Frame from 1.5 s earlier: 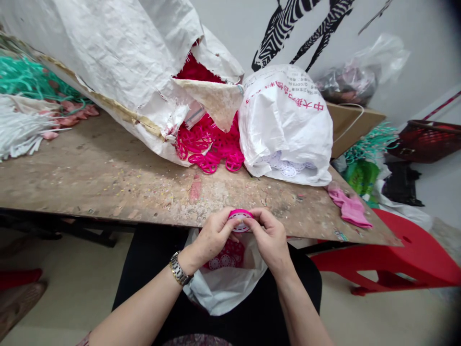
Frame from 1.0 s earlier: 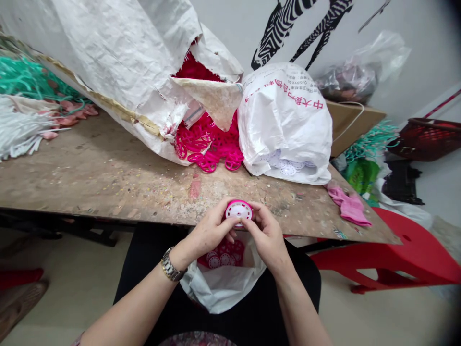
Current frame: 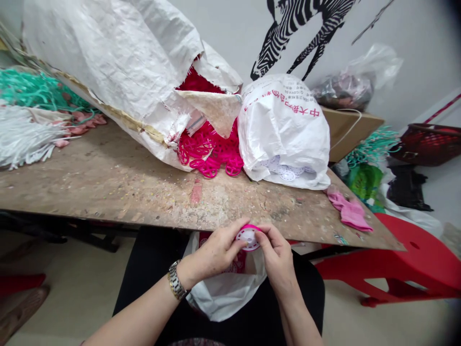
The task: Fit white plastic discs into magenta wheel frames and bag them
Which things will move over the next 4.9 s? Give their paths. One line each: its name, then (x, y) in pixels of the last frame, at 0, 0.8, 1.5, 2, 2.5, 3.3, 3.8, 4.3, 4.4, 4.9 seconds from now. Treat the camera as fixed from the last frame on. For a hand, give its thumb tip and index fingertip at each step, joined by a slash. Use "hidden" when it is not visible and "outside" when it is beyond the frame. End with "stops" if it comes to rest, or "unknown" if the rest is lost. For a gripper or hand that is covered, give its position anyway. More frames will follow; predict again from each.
magenta wheel frame: hidden hidden hidden (226, 210) (227, 206) (222, 203) (221, 202) (221, 201) (222, 202) (230, 209)
white plastic disc: hidden hidden hidden hidden hidden hidden hidden (273, 174) (262, 186) (232, 209)
left hand: (246, 242)/(252, 220) (211, 183)/(214, 179) (196, 164)/(198, 165) (217, 212)/(222, 215) (220, 205)/(224, 200) (222, 198)/(222, 197) (222, 197)/(221, 197) (222, 199)/(222, 197) (223, 200)/(222, 197) (230, 209)/(232, 203)
right hand: (256, 231)/(251, 233) (251, 264)/(246, 259) (231, 275)/(223, 271) (241, 226)/(238, 206) (235, 217)/(225, 212) (278, 174)/(275, 169) (273, 168)/(271, 167) (277, 174)/(276, 174) (267, 184)/(269, 182) (239, 206)/(242, 211)

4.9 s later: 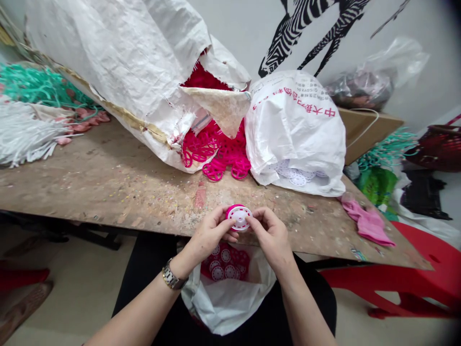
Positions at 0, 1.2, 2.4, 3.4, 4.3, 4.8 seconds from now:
magenta wheel frame: (237, 217) (244, 229) (244, 227) (245, 271) hidden hidden
white plastic disc: (240, 218) (244, 233) (244, 230) (244, 275) hidden hidden
magenta wheel frame: hidden hidden hidden hidden (232, 205) (246, 221)
left hand: (238, 219)/(239, 211) (243, 230)/(246, 234) (244, 237)/(245, 214) (216, 188)/(222, 182) (232, 208)/(228, 212) (242, 220)/(248, 219)
right hand: (247, 215)/(250, 221) (248, 228)/(247, 229) (249, 230)/(247, 222) (248, 269)/(245, 262) (258, 245)/(252, 232) (253, 218)/(251, 217)

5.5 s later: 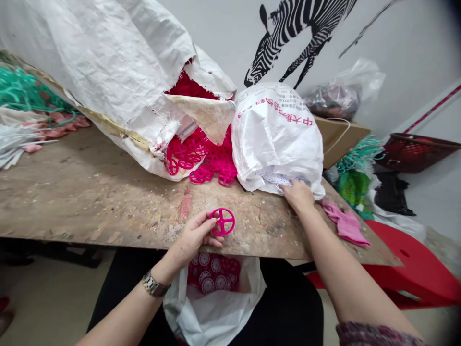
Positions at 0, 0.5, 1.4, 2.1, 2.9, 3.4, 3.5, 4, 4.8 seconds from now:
magenta wheel frame: (222, 222) (221, 222) (225, 228) (231, 238) (232, 239) (232, 238) (232, 237) (237, 249) hidden
white plastic disc: hidden (284, 185) (229, 230) (231, 243) (231, 242) (231, 240) (232, 239) (237, 253) hidden
left hand: (220, 219)/(220, 219) (218, 219)/(219, 217) (226, 229)/(229, 223) (227, 238)/(236, 234) (233, 247)/(235, 232) (230, 244)/(233, 226) (229, 244)/(232, 223) (231, 256)/(240, 232) (210, 183)/(209, 174)
right hand: (280, 184)/(287, 182) (287, 184)/(291, 183) (236, 226)/(238, 230) (234, 236)/(233, 235) (237, 240)/(234, 235) (235, 239)/(234, 234) (235, 238)/(234, 233) (235, 250)/(234, 248) (233, 290)/(228, 280)

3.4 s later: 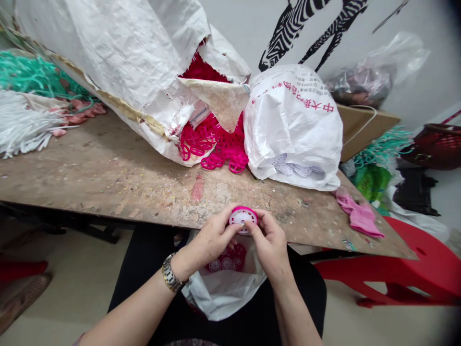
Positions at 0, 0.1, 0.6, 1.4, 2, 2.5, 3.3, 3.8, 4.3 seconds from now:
magenta wheel frame: (243, 219) (244, 218) (249, 229) hidden hidden hidden hidden hidden hidden
white plastic disc: (243, 221) (244, 220) (248, 232) hidden hidden hidden hidden hidden hidden
magenta wheel frame: hidden hidden hidden hidden (226, 180) (229, 189) (249, 219) (237, 204) (236, 203)
left hand: (242, 224)/(245, 209) (241, 224)/(243, 206) (242, 235)/(251, 215) (222, 170)/(221, 161) (223, 187)/(225, 179) (233, 196)/(232, 184) (248, 233)/(252, 200) (240, 206)/(240, 200) (239, 204)/(237, 199)
right hand: (247, 220)/(246, 215) (247, 219)/(246, 214) (246, 230)/(246, 228) (242, 268)/(237, 258) (236, 275)/(227, 268) (230, 281)/(221, 274) (253, 215)/(252, 215) (264, 192)/(259, 193) (284, 171)/(283, 167)

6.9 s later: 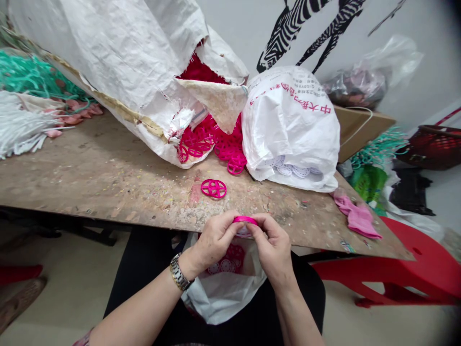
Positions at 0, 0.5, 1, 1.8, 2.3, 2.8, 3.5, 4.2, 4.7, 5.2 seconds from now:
magenta wheel frame: (245, 225) (244, 221) (246, 221) (232, 269) hidden hidden hidden hidden hidden hidden
white plastic disc: (245, 229) (243, 223) (245, 223) (231, 271) hidden hidden hidden hidden hidden hidden
magenta wheel frame: (215, 189) (215, 189) (215, 189) (218, 190) (230, 196) (232, 200) (225, 199) (237, 212) (237, 215) (244, 222)
white plastic disc: hidden hidden hidden hidden hidden hidden (293, 178) (241, 211) (238, 217) (244, 226)
left hand: (243, 222)/(243, 231) (246, 227)/(248, 217) (244, 229)/(245, 208) (228, 202)/(226, 178) (237, 204)/(234, 183) (232, 198)/(232, 193) (222, 189)/(229, 190) (230, 202)/(245, 205) (243, 218)/(244, 209) (246, 228)/(250, 223)
right hand: (248, 222)/(246, 225) (249, 223)/(245, 219) (248, 224)/(246, 220) (251, 264)/(248, 247) (268, 229)/(261, 224) (289, 175)/(284, 171) (288, 183)/(283, 179) (254, 226)/(239, 216) (254, 224)/(252, 207) (251, 223)/(248, 220)

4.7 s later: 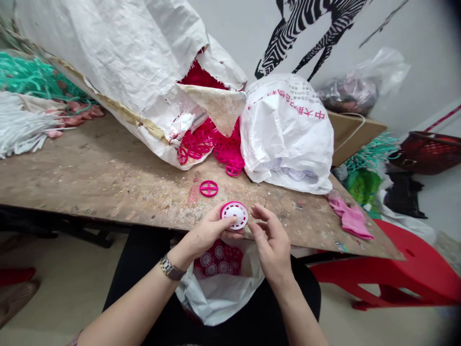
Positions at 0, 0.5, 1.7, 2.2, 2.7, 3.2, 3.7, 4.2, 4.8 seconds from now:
magenta wheel frame: (234, 215) (241, 222) (249, 230) hidden hidden hidden hidden hidden hidden
white plastic disc: (235, 216) (241, 225) (248, 233) hidden hidden hidden hidden hidden hidden
magenta wheel frame: (209, 188) (209, 188) (209, 188) (210, 188) (225, 203) (222, 198) (218, 193) (225, 200) (232, 215)
white plastic disc: hidden hidden hidden hidden hidden hidden (280, 168) (253, 197) (236, 215)
left hand: (240, 217)/(241, 208) (243, 227)/(247, 222) (243, 232)/(251, 214) (219, 196)/(214, 185) (231, 209)/(225, 185) (228, 204)/(221, 185) (222, 196)/(218, 184) (217, 191)/(228, 193) (230, 204)/(238, 203)
right hand: (251, 223)/(249, 207) (248, 222)/(245, 219) (246, 230)/(245, 230) (251, 248)/(246, 241) (278, 179)/(273, 179) (255, 165)/(265, 158) (275, 166)/(277, 165) (259, 196)/(260, 199) (240, 215)/(238, 210)

